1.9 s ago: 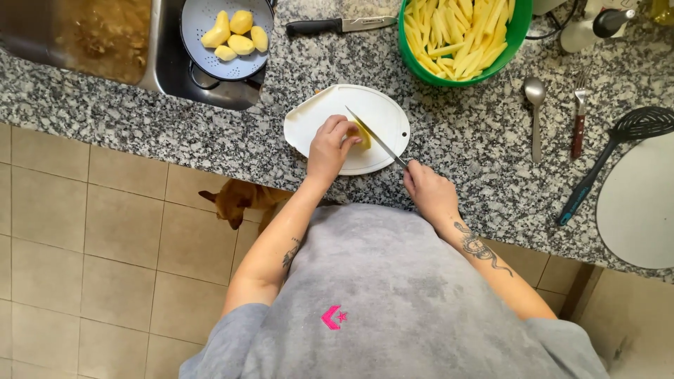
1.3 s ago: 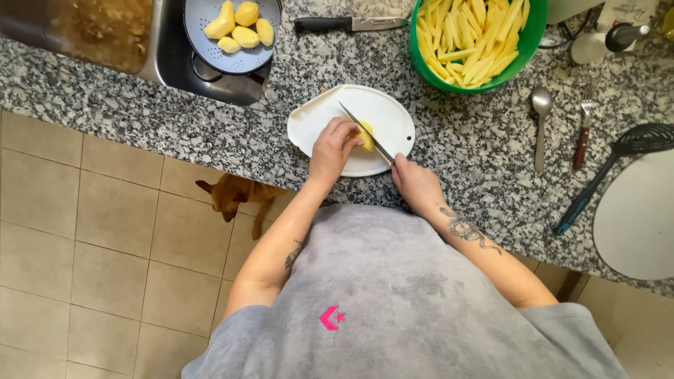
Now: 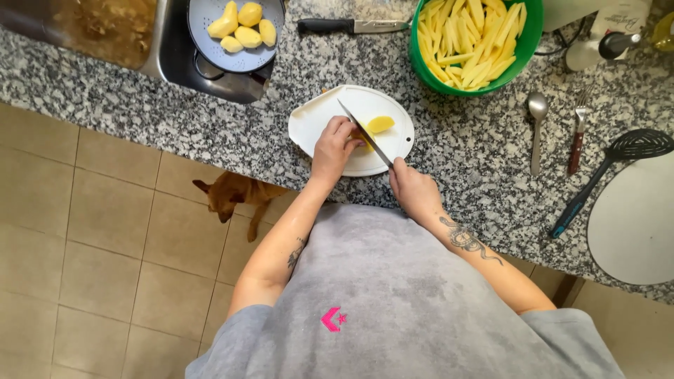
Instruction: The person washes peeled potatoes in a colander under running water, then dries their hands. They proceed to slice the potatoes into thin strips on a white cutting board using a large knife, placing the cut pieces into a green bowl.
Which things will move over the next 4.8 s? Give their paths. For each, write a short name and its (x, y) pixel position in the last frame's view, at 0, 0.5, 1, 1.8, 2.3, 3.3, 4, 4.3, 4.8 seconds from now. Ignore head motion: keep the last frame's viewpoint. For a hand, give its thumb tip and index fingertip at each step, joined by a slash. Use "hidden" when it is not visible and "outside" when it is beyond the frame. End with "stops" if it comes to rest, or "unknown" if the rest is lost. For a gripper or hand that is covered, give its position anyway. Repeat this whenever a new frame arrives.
large black-handled knife: (378, 149) (374, 153) (378, 153) (369, 158) (392, 149) (404, 149) (409, 153) (409, 147) (411, 153)
peeled potato: (359, 136) (360, 136) (361, 137) (354, 135) (340, 134) (385, 128) (393, 126) (396, 126) (386, 122)
left hand: (365, 141)/(357, 131) (365, 140)/(357, 132) (365, 140)/(354, 134) (363, 138)/(354, 131) (349, 138)/(343, 126) (375, 122)/(386, 118) (390, 131)/(397, 128) (395, 114)/(401, 112) (371, 139)/(382, 111)
right hand: (391, 172)/(397, 178) (386, 171)/(391, 175) (388, 177)/(395, 181) (376, 167)/(384, 174) (399, 168)/(405, 178) (409, 163)/(416, 179) (412, 169)/(421, 179) stops

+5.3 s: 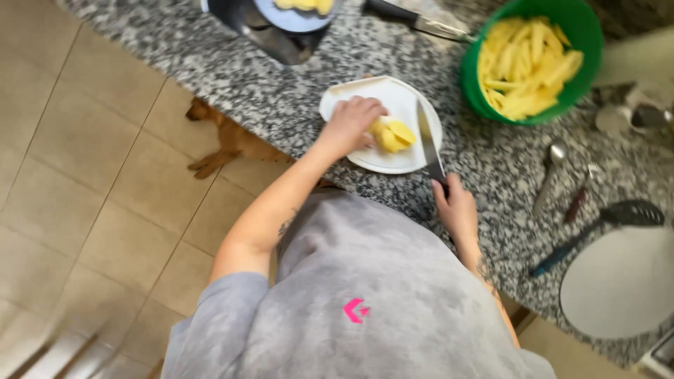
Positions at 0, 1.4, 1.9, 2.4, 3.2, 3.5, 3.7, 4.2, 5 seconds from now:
large black-handled knife: (433, 161) (438, 155) (437, 157) (436, 155) (430, 155) (424, 150) (416, 147) (418, 147) (411, 149)
peeled potato: (395, 136) (403, 138) (406, 131) (402, 122) (405, 122) (403, 121) (404, 119) (401, 120) (397, 131)
left hand: (370, 146)/(386, 114) (388, 151)/(398, 134) (390, 135)/(400, 128) (401, 114)/(415, 109) (401, 127)/(401, 122) (401, 125)/(399, 122) (401, 123)/(399, 121) (395, 123)/(394, 120) (392, 142)/(406, 130)
right hand: (437, 180)/(443, 193) (442, 179)/(447, 188) (440, 183)/(444, 189) (438, 182)/(441, 188) (434, 177)/(439, 181) (434, 177)/(437, 178) (425, 170)/(428, 171) (423, 169)/(429, 173) (418, 165)/(421, 168)

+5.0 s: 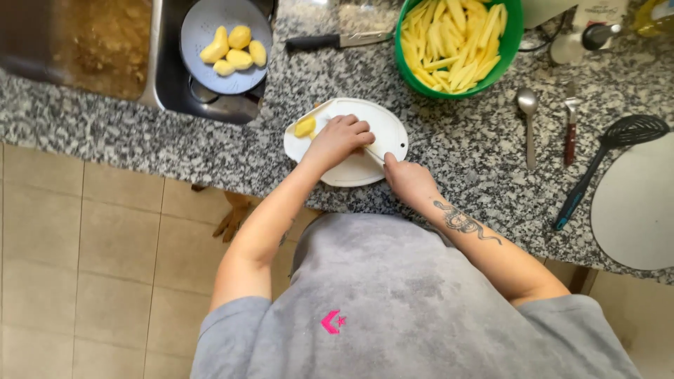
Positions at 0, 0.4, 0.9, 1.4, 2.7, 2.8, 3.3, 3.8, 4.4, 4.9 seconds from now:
large black-handled knife: (376, 157) (423, 180) (458, 100) (497, 192) (383, 157) (376, 156) (369, 148) (374, 158) (465, 100) (483, 149)
peeled potato: (359, 144) (368, 147) (360, 134) (449, 40) hidden hidden hidden hidden hidden hidden
potato slice: (315, 137) (315, 137) (315, 137) (315, 137) (363, 140) (363, 148) (359, 139) (357, 141) (365, 145) (449, 54)
left hand: (359, 155)/(366, 141) (365, 153)/(367, 139) (365, 137)/(361, 124) (459, 71)/(450, 13) (360, 142)/(357, 137) (360, 143)/(356, 137) (358, 143)/(354, 140) (354, 147)/(343, 131) (360, 153)/(362, 142) (443, 59)/(462, 42)
right hand: (388, 169)/(392, 170) (441, 197)/(446, 192) (463, 110)/(454, 119) (497, 202)/(487, 201) (391, 181)/(397, 178) (388, 177)/(393, 173) (380, 169)/(385, 171) (383, 173)/(390, 174) (468, 105)/(460, 112) (483, 157)/(472, 160)

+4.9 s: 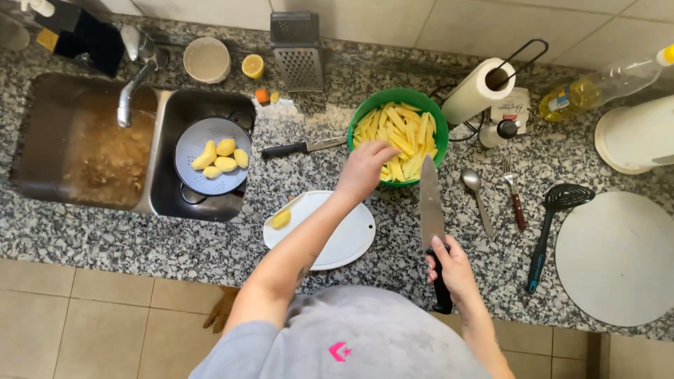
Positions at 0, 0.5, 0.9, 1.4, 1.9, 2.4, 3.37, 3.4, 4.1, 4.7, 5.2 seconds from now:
large black-handled knife: (433, 230) (379, 239) (364, 243) (356, 250) (348, 247) (342, 248) (376, 237) (381, 233) (448, 269) (471, 279) (453, 256)
potato slice: (280, 219) (280, 219) (284, 219) (329, 229) (322, 227) (323, 228) (333, 235) (333, 236) (355, 188) (392, 141) hidden
left hand: (385, 162)/(396, 149) (273, 214)/(271, 210) (278, 231)/(278, 222) (322, 236)/(322, 234) (322, 237)/(321, 236) (322, 236)/(320, 234) (328, 248)/(329, 229) (329, 247)/(330, 231) (361, 198)/(363, 189) (409, 150)/(393, 141) (410, 169)/(429, 147)
right hand: (433, 236)/(426, 239) (389, 259)/(400, 260) (379, 264)/(388, 261) (375, 272)/(380, 269) (360, 263)/(367, 261) (357, 261)/(361, 263) (380, 257)/(394, 246) (384, 249)/(398, 243) (454, 281)/(441, 282) (472, 296)/(464, 295) (455, 268)/(449, 271)

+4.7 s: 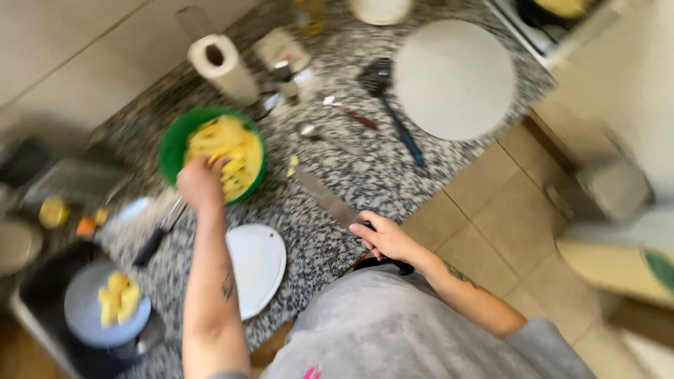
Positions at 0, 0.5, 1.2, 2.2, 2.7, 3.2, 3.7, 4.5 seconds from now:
large black-handled knife: (343, 214) (313, 212) (314, 229) (231, 214) (230, 267) (258, 285) (256, 281) (263, 258)
peeled potato: (128, 298) (128, 298) (128, 298) (126, 304) (186, 293) (233, 287) (235, 290) (228, 268)
left hand: (229, 160)/(211, 166) (251, 170)/(244, 142) (252, 194)/(251, 186) (132, 304)/(125, 301) (198, 296)/(173, 297) (244, 289)/(228, 299) (246, 289)/(230, 300) (234, 268)/(225, 264)
right hand: (352, 226)/(353, 229) (320, 220)/(324, 224) (320, 232)/(323, 237) (234, 238)/(242, 229) (254, 274)/(260, 265) (282, 283)/(286, 280) (280, 279)/(283, 278) (285, 265)/(268, 249)

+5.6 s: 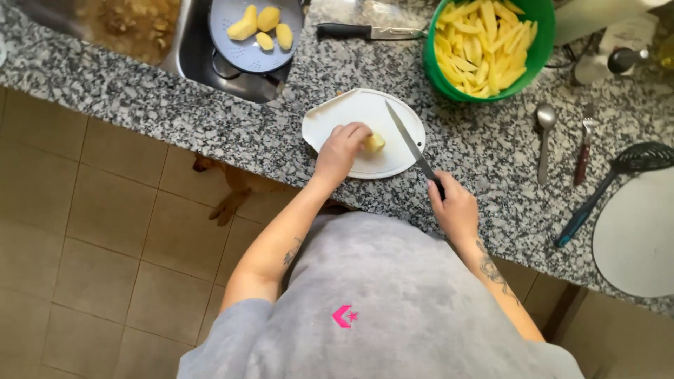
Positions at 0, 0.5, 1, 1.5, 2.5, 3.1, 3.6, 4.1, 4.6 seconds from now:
large black-handled knife: (418, 157) (410, 159) (405, 158) (403, 155) (396, 137) (389, 146) (383, 144) (387, 151) (386, 153)
peeled potato: (372, 142) (384, 132) (381, 132) (378, 131) (378, 131) (376, 130) (376, 130) (375, 137) (377, 135)
left hand: (363, 147)/(368, 134) (384, 140)/(381, 130) (380, 141)/(378, 129) (378, 148)/(372, 134) (382, 144)/(368, 133) (382, 142)/(368, 132) (382, 143)/(369, 133) stops
right hand: (429, 182)/(433, 175) (418, 184)/(423, 177) (414, 185)/(419, 187) (410, 183)/(417, 186) (403, 164)/(406, 169) (398, 175)/(403, 178) (388, 164)/(393, 167) (396, 174)/(399, 178) (391, 173)/(395, 175)

